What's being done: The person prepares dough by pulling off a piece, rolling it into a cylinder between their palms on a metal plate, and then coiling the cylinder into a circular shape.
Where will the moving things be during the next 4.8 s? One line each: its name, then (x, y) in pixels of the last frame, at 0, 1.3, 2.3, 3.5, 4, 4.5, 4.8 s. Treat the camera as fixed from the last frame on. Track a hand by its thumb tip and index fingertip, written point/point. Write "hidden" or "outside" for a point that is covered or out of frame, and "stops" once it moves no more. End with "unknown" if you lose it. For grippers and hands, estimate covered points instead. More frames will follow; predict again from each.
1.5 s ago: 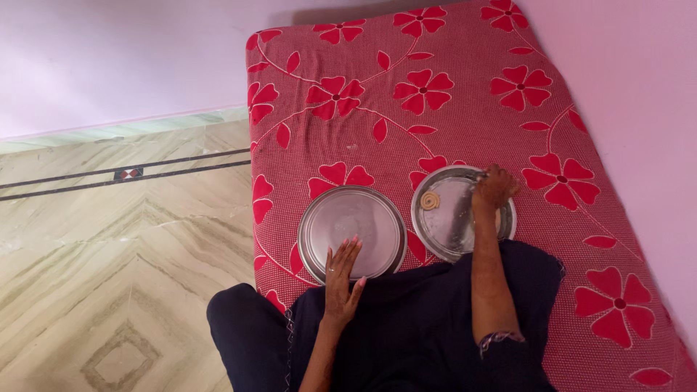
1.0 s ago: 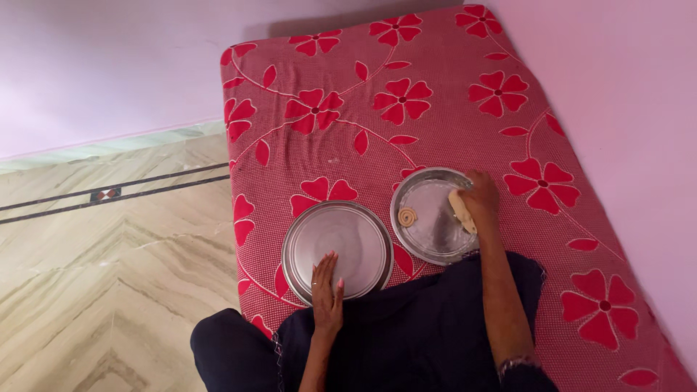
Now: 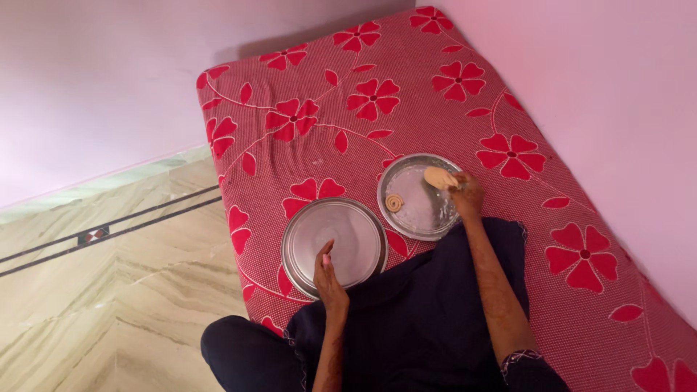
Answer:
small tan dough piece: hidden hidden hidden hidden (452, 183) (394, 200) (329, 233)
left hand: (324, 256)/(329, 241) (322, 264)/(323, 251) (307, 261)/(314, 248) (297, 265)/(306, 251) (296, 265)/(305, 251) (304, 260)/(306, 247) (291, 246)/(271, 238)
right hand: (446, 187)/(455, 174) (453, 185)/(451, 175) (445, 186)/(448, 177) (441, 182)/(445, 170) (457, 180)/(453, 176) (396, 204)/(402, 194) (336, 237)/(329, 231)

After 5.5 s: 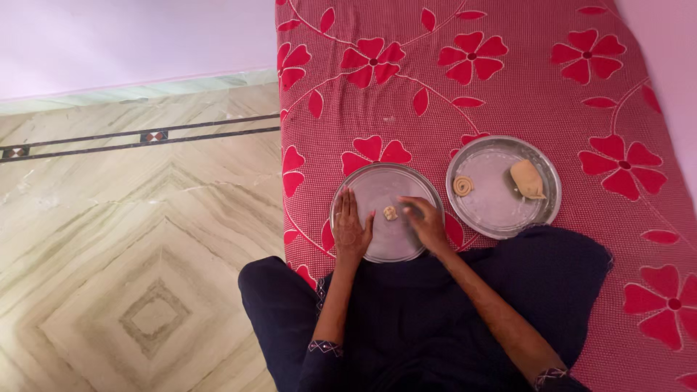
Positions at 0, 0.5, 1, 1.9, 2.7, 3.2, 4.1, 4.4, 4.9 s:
left hand: (373, 211)/(349, 190) (372, 216)/(347, 194) (377, 216)/(374, 197) (368, 208)/(366, 193) (368, 208)/(368, 195) (367, 208)/(367, 196) (367, 207)/(366, 195) (359, 204)/(362, 192) (345, 198)/(350, 182)
right hand: (408, 208)/(403, 200) (394, 207)/(392, 198) (395, 216)/(394, 209) (392, 217)/(388, 202) (399, 215)/(391, 210) (401, 215)/(401, 210) (393, 219)/(390, 215) (404, 200)/(403, 196) (384, 165)/(394, 142)

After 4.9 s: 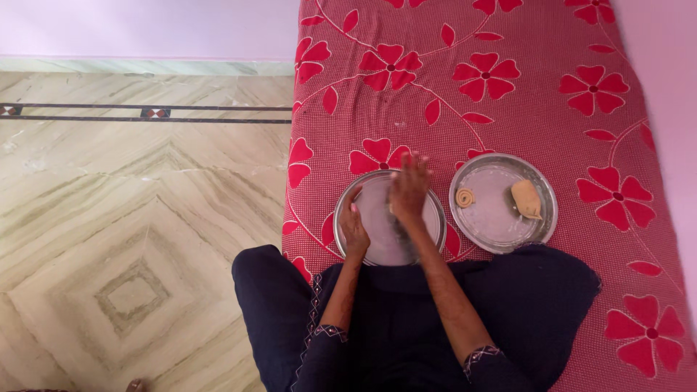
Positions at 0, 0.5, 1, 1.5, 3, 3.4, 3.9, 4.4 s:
left hand: (353, 203)/(358, 187) (351, 204)/(354, 186) (347, 203)/(337, 181) (352, 202)/(356, 182) (350, 201)/(341, 181) (344, 203)/(357, 182) stops
right hand: (394, 173)/(405, 151) (390, 176)/(406, 154) (397, 191)/(417, 169) (382, 218)/(397, 192) (382, 173)/(391, 148) (404, 202)/(418, 177) (382, 211)/(388, 182) (410, 197)/(423, 187)

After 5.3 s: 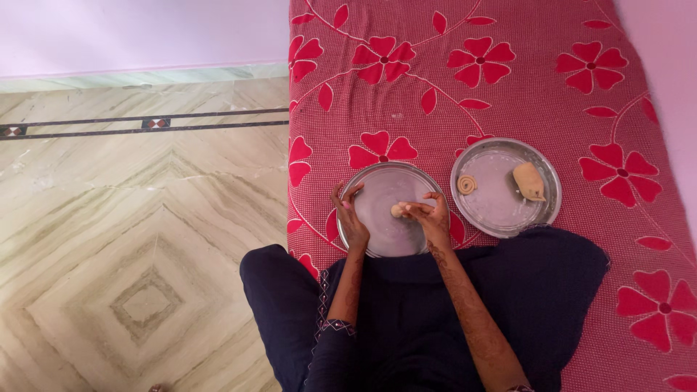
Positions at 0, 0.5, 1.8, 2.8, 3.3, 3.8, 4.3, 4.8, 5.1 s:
left hand: (342, 202)/(345, 181) (342, 202)/(346, 183) (340, 205)/(344, 185) (342, 201)/(339, 182) (331, 205)/(326, 186) (340, 202)/(335, 181) (344, 204)/(354, 188) (342, 202)/(334, 183) (340, 202)/(336, 184)
right hand: (412, 206)/(425, 196) (423, 202)/(447, 197) (521, 194)/(533, 182) (553, 177)/(555, 166) (367, 180)/(373, 153) (389, 175)/(401, 151) (402, 188)/(414, 164) (379, 213)/(382, 187) (367, 186)/(373, 159)

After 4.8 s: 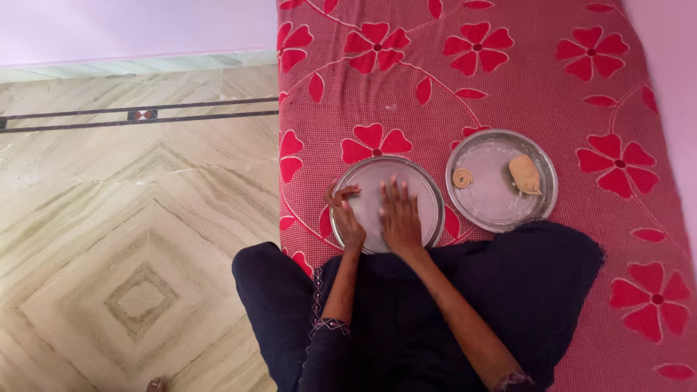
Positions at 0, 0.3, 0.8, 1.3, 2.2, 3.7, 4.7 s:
left hand: (344, 199)/(335, 179) (342, 200)/(337, 180) (424, 188)/(405, 161) (378, 194)/(365, 171) (400, 172)/(383, 146) (418, 179)/(393, 147) (370, 180)/(371, 152)
right hand: (381, 209)/(384, 182) (369, 182)/(374, 154) (424, 192)/(433, 171) stops

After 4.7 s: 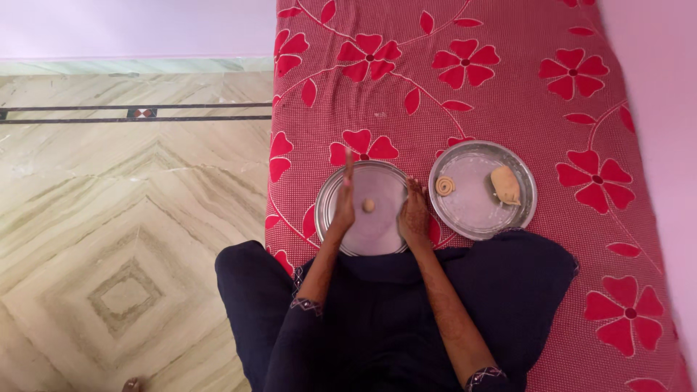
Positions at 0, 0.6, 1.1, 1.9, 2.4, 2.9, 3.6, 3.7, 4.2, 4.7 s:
left hand: (347, 181)/(350, 154) (310, 196)/(308, 168) (308, 194)/(309, 167) (303, 195)/(310, 168) (309, 196)/(316, 172) (304, 195)/(316, 174) (301, 200)/(310, 177) stops
right hand: (407, 200)/(410, 177) (346, 193)/(352, 166) (355, 152)/(375, 130) (346, 180)/(361, 152) (346, 156)/(363, 132) (337, 212)/(352, 181) (333, 208)/(353, 177) (336, 173)/(358, 146) (336, 221)/(353, 192) (332, 208)/(350, 178)

